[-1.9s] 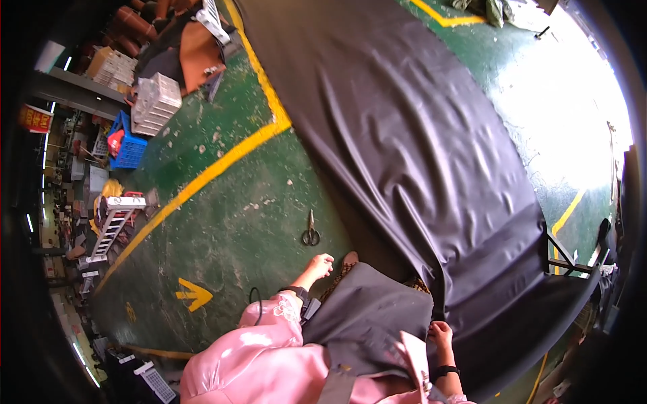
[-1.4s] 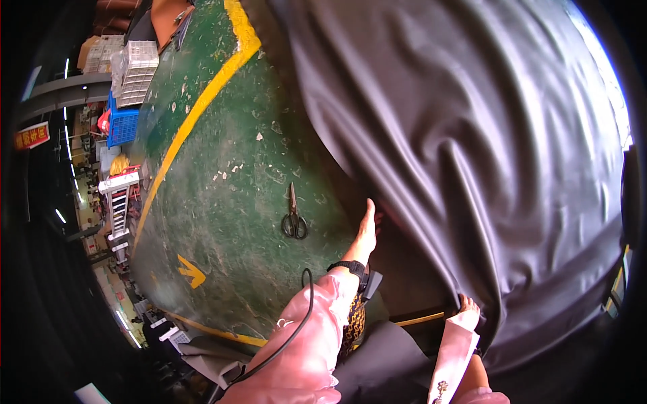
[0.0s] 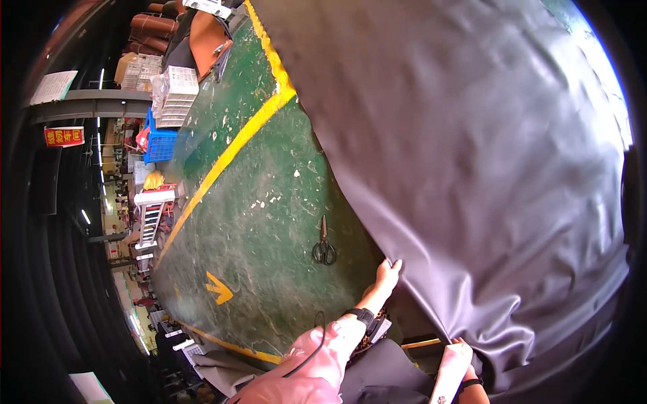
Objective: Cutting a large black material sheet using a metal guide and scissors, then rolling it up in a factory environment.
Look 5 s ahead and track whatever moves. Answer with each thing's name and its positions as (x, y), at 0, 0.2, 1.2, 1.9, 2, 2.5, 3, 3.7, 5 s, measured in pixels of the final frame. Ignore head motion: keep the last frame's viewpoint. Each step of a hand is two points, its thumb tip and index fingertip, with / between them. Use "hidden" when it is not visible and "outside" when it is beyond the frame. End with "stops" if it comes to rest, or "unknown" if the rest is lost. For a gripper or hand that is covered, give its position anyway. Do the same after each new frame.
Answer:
large black leather sheet: (470, 172) (466, 161) (485, 176) (553, 101) (553, 101) (553, 101) (553, 101) (553, 101) (523, 131)
left hand: (400, 260)/(394, 260) (420, 259)/(412, 256) (391, 286)/(380, 280) (321, 347)/(328, 340) (321, 339)/(329, 333) (289, 296)/(300, 288) (292, 307)/(303, 300) (341, 370)/(344, 361) unknown
right hand: (448, 350)/(450, 345) (451, 353)/(452, 348) (439, 355)/(449, 344) (466, 388)/(467, 381) (463, 397)/(463, 391) outside outside outside (579, 234)/(590, 232)

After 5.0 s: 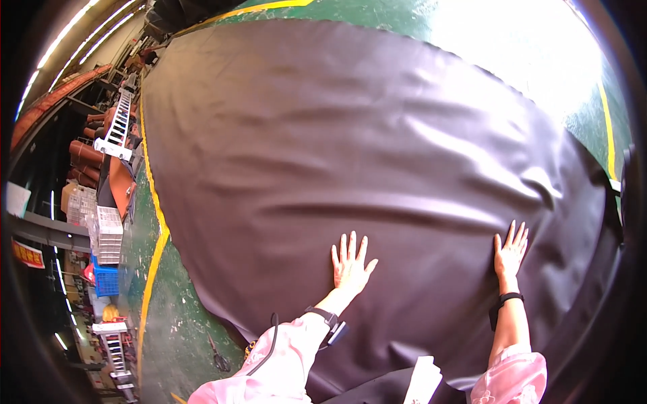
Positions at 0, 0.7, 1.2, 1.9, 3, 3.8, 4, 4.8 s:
large black leather sheet: (364, 182) (336, 190) (323, 208) (323, 208) (387, 307) (399, 304) (384, 321) (380, 291)
right hand: (499, 237)/(517, 222) (502, 243)/(517, 225) (444, 348)/(452, 333) (391, 383)/(395, 359) outside outside outside outside

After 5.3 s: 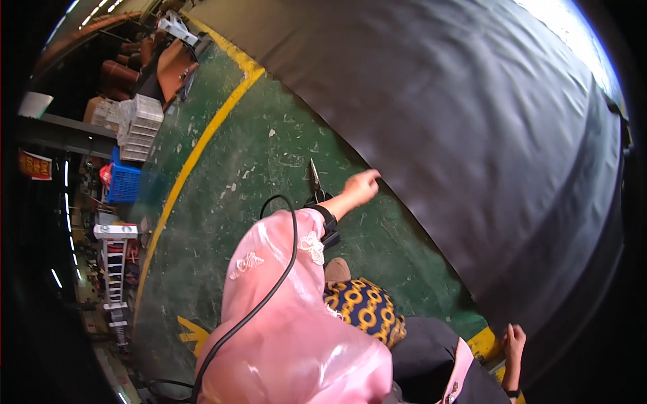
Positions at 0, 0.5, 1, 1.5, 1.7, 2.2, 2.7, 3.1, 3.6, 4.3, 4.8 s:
large black leather sheet: (465, 131) (464, 105) (467, 92) (467, 93) (452, 93) (446, 92) (452, 97) (452, 105) (465, 115) (464, 136) (449, 105)
left hand: (378, 185)/(380, 175) (390, 139)/(381, 127) (356, 124)/(344, 128) (371, 96)/(355, 104) (371, 124)/(373, 130) (374, 116)/(377, 118) (381, 129)/(379, 138) (370, 142)/(371, 149) (366, 136)/(362, 141) (362, 140)/(358, 151) (369, 140)/(362, 150)
right hand: (511, 327)/(507, 336) (435, 232)/(446, 209) (471, 217)/(476, 228) (464, 227)/(465, 225) (451, 228)/(453, 226) (469, 229)/(469, 228) (465, 232)/(468, 232) (456, 234)/(461, 235) (451, 238)/(460, 236) (447, 242)/(452, 240) (451, 243)/(456, 243)

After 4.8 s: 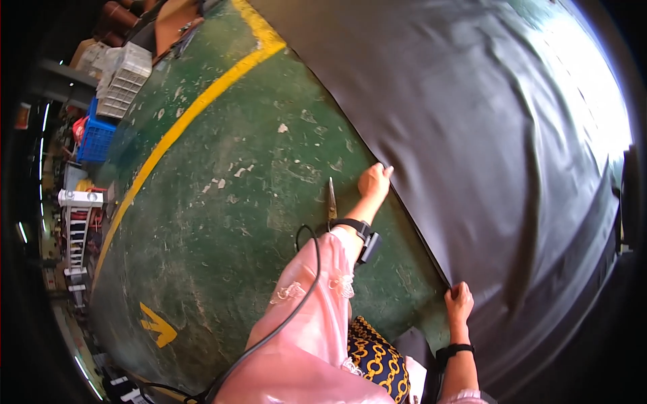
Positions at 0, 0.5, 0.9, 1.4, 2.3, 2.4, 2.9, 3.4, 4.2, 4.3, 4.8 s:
large black leather sheet: (470, 141) (466, 124) stops
long gold metal guide bar: hidden hidden (456, 347) (456, 347) (456, 347) (456, 347) (456, 347) (456, 355) (447, 363) (439, 378) (429, 390)
left hand: (392, 167)/(380, 175) (403, 164)/(398, 143) (397, 186)/(398, 161) (474, 230)/(479, 206) (480, 222)/(488, 200) (476, 222)/(484, 199) (482, 226)/(488, 204) unknown
right hand: (449, 291)/(455, 293) (453, 290)/(467, 281) (491, 286)/(500, 269) (490, 212)/(501, 193) (452, 370)/(450, 369) (446, 361)/(446, 359) (483, 351)/(487, 347) (473, 345)/(477, 342) (439, 363)/(440, 365) (417, 386)/(419, 389) outside

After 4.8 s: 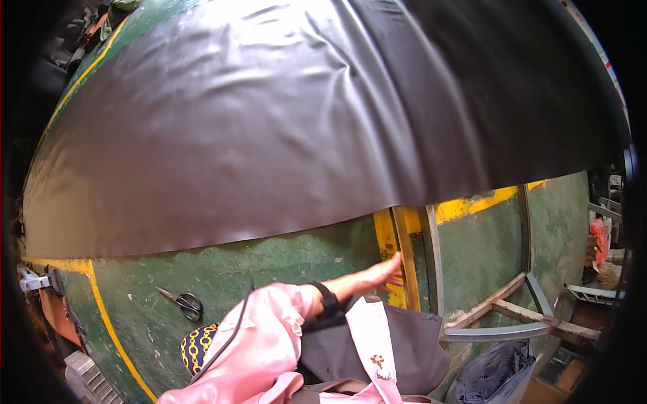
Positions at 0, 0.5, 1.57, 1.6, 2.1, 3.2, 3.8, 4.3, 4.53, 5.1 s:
long gold metal guide bar: (406, 258) (440, 296) (423, 207) (409, 197) (240, 149) (121, 193) (125, 198) (146, 146) (155, 133) (205, 99)
left hand: (398, 256)/(400, 265) (446, 359)/(445, 367) (490, 218)/(501, 268) (465, 181)/(480, 227) (150, 93)/(162, 97) (148, 233)/(133, 228) (132, 197)/(119, 200) (155, 144)/(141, 143) (165, 131)/(152, 129) (201, 113)/(190, 103)
right hand: (426, 363)/(435, 361) outside unknown

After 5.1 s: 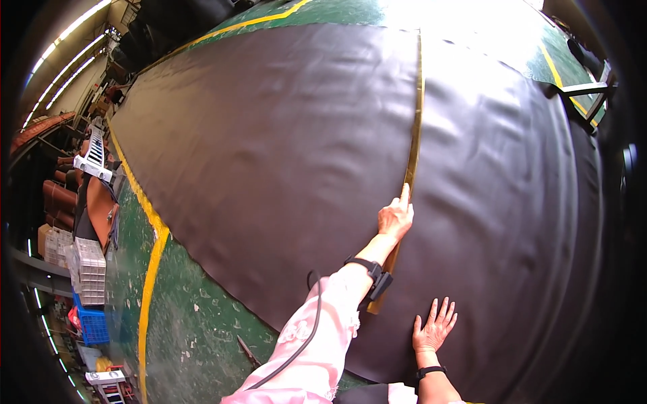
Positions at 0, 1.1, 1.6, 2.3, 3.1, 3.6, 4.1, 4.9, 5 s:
long gold metal guide bar: (410, 177) (203, 244) (174, 280) (178, 262) stops
left hand: (408, 207)/(401, 183) (207, 280)/(200, 270) (192, 324)/(182, 315) outside (519, 170)/(494, 177) (513, 47)/(510, 57) (511, 21)/(509, 27) outside outside

